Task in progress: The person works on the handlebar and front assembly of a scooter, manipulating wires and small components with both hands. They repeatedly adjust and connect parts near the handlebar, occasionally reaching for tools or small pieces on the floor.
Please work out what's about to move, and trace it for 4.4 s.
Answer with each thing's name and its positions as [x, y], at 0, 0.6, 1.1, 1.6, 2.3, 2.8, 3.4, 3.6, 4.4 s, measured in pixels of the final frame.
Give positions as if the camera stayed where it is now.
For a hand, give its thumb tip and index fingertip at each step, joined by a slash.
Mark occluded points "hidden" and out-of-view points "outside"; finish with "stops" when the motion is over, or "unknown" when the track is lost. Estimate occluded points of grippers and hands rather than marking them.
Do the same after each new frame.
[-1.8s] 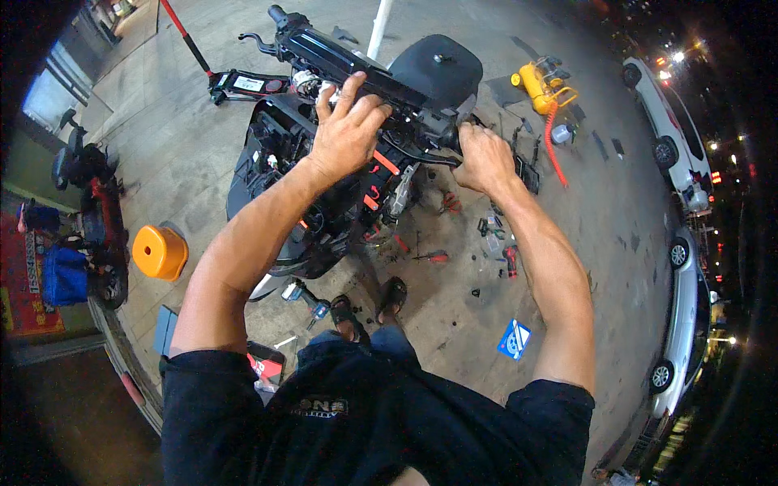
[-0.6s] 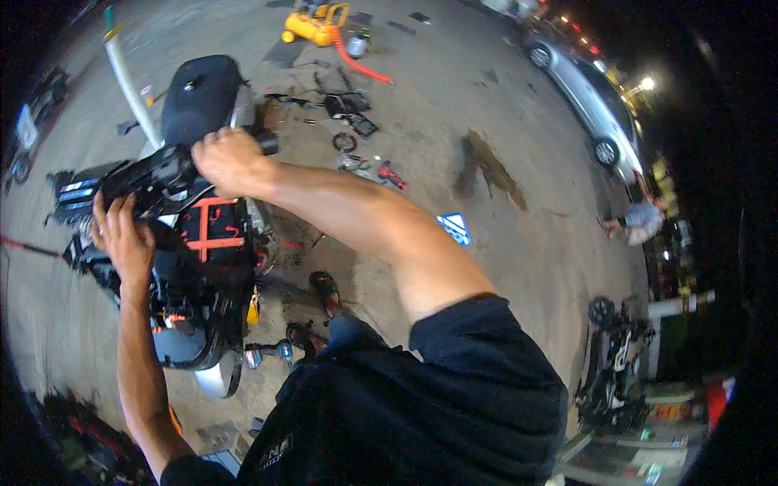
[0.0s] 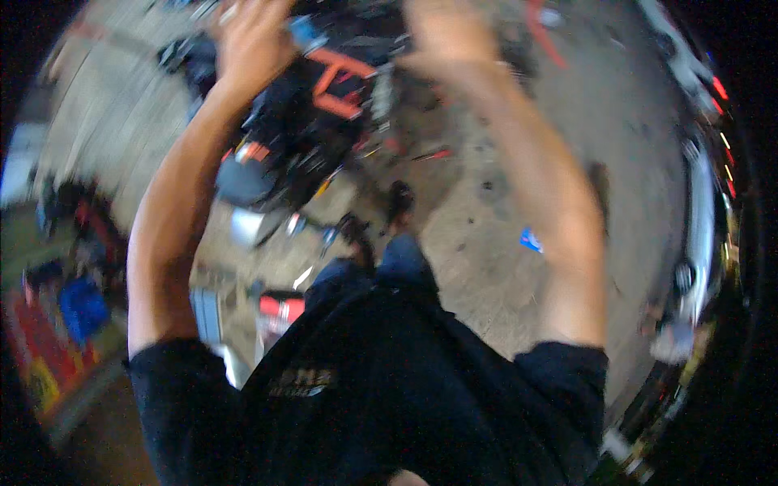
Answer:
black scooter handlebar assembly: hidden hidden hidden hidden [332, 13] hidden hidden hidden outside
black brake lever: hidden hidden hidden hidden [392, 35] [394, 52] hidden hidden [376, 39]
left hand: [284, 29]/outside [272, 28]/outside [275, 30]/outside [295, 23]/outside [303, 30]/outside [282, 36]/outside [281, 37]/outside [283, 37]/outside [297, 37]/outside
right hand: [417, 59]/[424, 19] [402, 53]/outside [394, 51]/outside [426, 40]/outside [418, 36]/[439, 1] [421, 59]/[443, 1] [395, 57]/outside [400, 52]/outside [427, 32]/[435, 6]

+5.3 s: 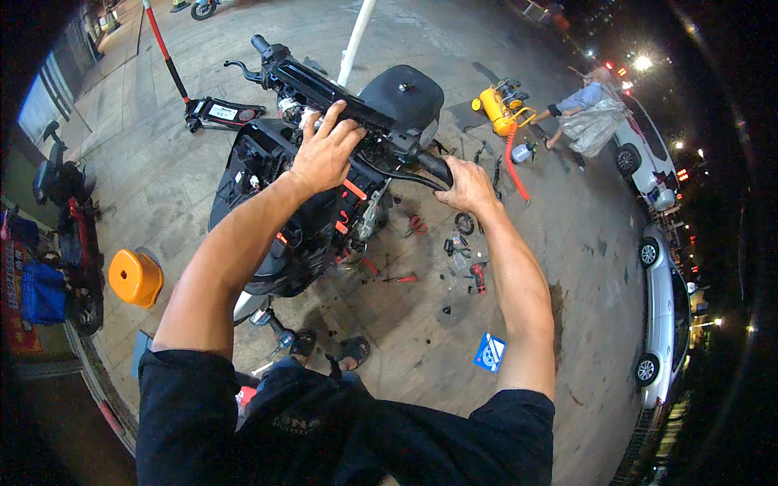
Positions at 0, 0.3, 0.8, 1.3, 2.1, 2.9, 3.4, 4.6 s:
right hand: [439, 195]/[446, 156] [428, 218]/[449, 151] [430, 216]/[446, 155] [431, 208]/[443, 159] [431, 200]/[444, 160] [429, 206]/[444, 159] [429, 219]/[447, 159] [423, 217]/[451, 157]

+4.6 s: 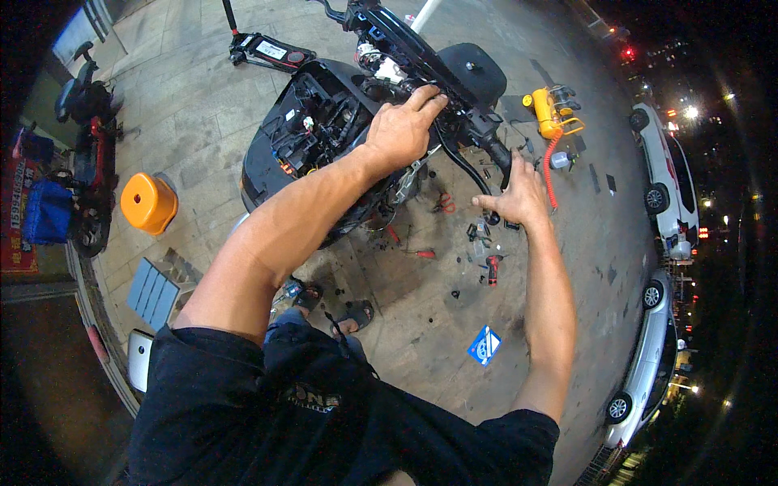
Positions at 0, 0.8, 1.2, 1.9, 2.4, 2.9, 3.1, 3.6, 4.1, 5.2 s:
black scooter handlebar assembly: [425, 67] [428, 68] [430, 68] [439, 70] [437, 61] [441, 60] [442, 60] [446, 59] [445, 57] [408, 77]
black brake lever: [467, 168] [469, 158] [470, 165] [480, 162] [487, 166] [499, 173] [501, 174] [506, 173] [505, 170] [474, 164]
left hand: [420, 128]/[442, 99] [423, 129]/[444, 100] [425, 130]/[447, 102] [435, 131]/[451, 103] [449, 137]/[457, 106] [460, 139]/[465, 109] [461, 139]/[467, 109] [465, 139]/[471, 110] [463, 137]/[468, 110] [417, 134]/[442, 99]
right hand: [478, 201]/[517, 150] [492, 186]/[515, 151] [490, 194]/[518, 152] [496, 188]/[518, 152] [499, 188]/[522, 153] [506, 191]/[525, 155] [507, 193]/[527, 155] [511, 189]/[531, 160] [510, 188]/[532, 161] [485, 181]/[503, 148]

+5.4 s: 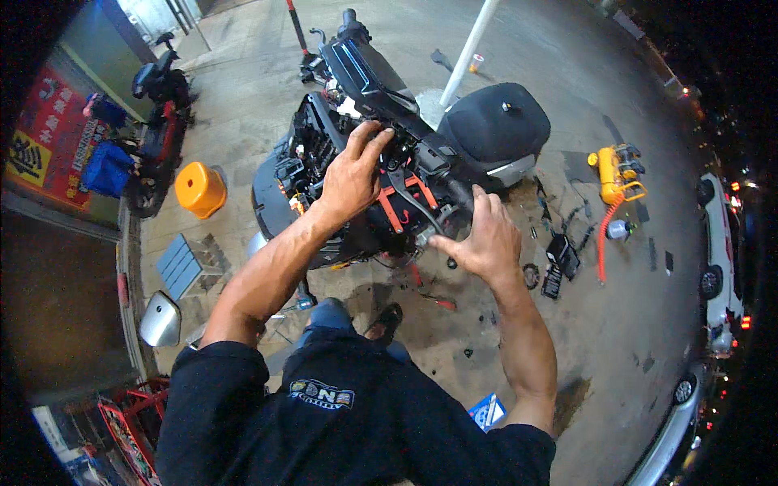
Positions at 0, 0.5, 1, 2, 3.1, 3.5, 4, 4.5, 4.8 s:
rectangular brake reservoir lid: hidden hidden [377, 148] [372, 144] [335, 278] [286, 224] [281, 218] [275, 211] [275, 211]
left hand: [371, 167]/[391, 130] [386, 156]/[379, 125] [391, 154]/[379, 128] [373, 166]/[360, 140] [314, 273]/[322, 268] [273, 218]/[279, 228] [289, 192]/[287, 186] [396, 155]/[370, 126] [393, 151]/[369, 126]
right hand: [440, 239]/[479, 187] [436, 247]/[473, 182] [437, 241]/[477, 184] [440, 240]/[477, 184] [344, 282]/[344, 258] [350, 288]/[350, 268] [361, 294]/[364, 276] [368, 297]/[373, 278] [371, 298]/[376, 279]

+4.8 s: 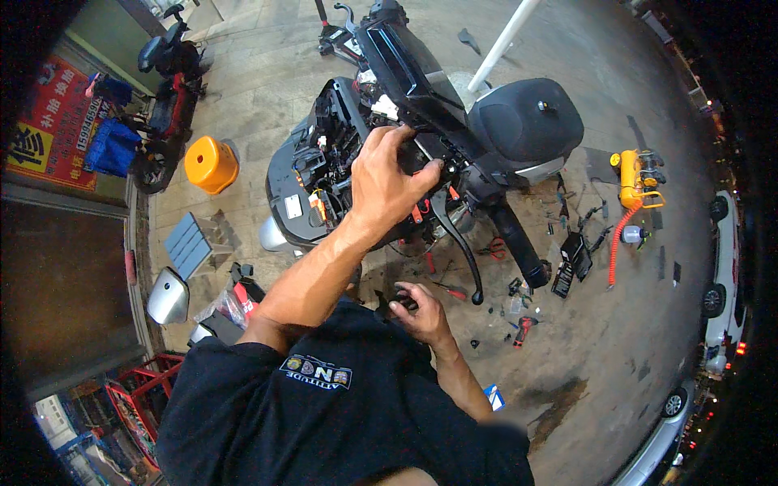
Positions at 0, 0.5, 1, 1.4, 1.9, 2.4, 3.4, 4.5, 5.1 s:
left hand: [433, 163]/[407, 130] [409, 149]/[406, 133] [416, 148]/[419, 136] [415, 147]/[419, 134] [417, 143]/[420, 133] [422, 145]/[425, 136] [420, 144]/[430, 136] [418, 151]/[427, 138] [413, 153]/[426, 138]
right hand: [392, 304]/[398, 284] [463, 194]/[471, 155] [457, 161]/[449, 117] [455, 165]/[443, 124] [457, 166]/[459, 154] [457, 166]/[456, 151] [456, 164]/[457, 152] [451, 165]/[452, 149] [448, 161]/[449, 151]

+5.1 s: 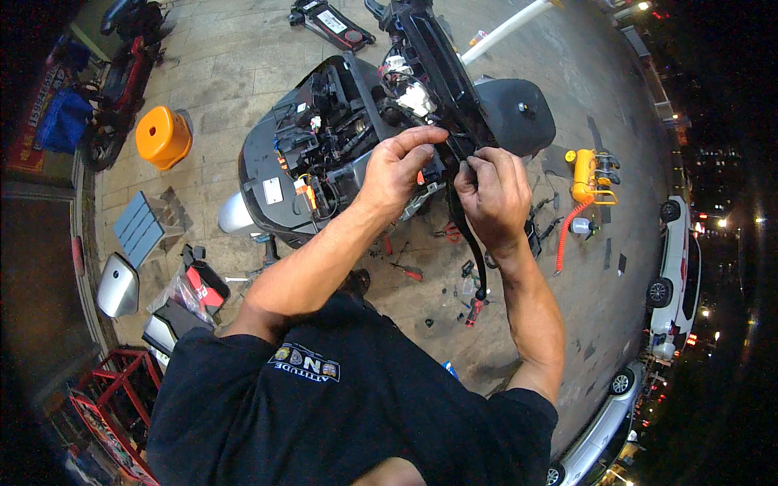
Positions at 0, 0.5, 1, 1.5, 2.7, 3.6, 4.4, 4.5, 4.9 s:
black scooter handlebar assembly: [452, 91] [452, 91] [452, 91] [452, 91] [452, 91] [452, 91] [452, 91] [453, 107] [455, 108]
black rubber reservoir diaphragm: [459, 148] [458, 161] [447, 172] [397, 183] [383, 217] [276, 194] stops
left hand: [431, 151]/[444, 138] [440, 151]/[437, 147] [429, 165]/[427, 163] [375, 177]/[372, 168] [361, 212]/[365, 195] [263, 196]/[257, 189] [235, 208]/[234, 206] [232, 215]/[232, 213] [239, 275]/[240, 278]
right hand: [468, 166]/[474, 159] [467, 184]/[475, 176] [451, 206]/[456, 197] [414, 237]/[427, 214] [400, 237]/[404, 227] [395, 281]/[401, 262] [473, 263]/[537, 216] [470, 263]/[533, 211] [468, 264]/[524, 209]

